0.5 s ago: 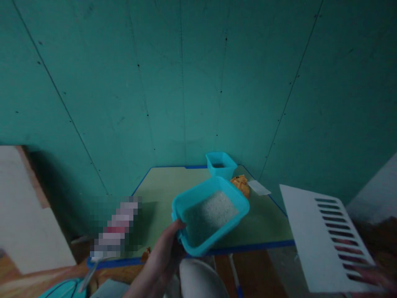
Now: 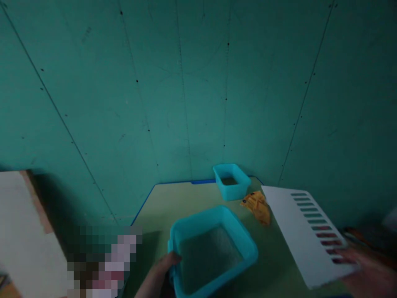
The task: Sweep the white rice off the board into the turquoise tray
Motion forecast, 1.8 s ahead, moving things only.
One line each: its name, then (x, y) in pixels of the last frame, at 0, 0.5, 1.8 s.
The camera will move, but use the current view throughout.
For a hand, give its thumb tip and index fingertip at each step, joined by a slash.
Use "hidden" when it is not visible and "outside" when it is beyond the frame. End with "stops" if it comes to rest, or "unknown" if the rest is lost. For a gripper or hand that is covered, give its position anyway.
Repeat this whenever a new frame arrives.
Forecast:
large turquoise tray with white rice: (213, 251) (222, 241) (238, 241)
white slotted board: hidden (238, 207) (194, 233)
left hand: (182, 253)/(188, 257) (193, 229)/(198, 232) (184, 231)/(183, 234)

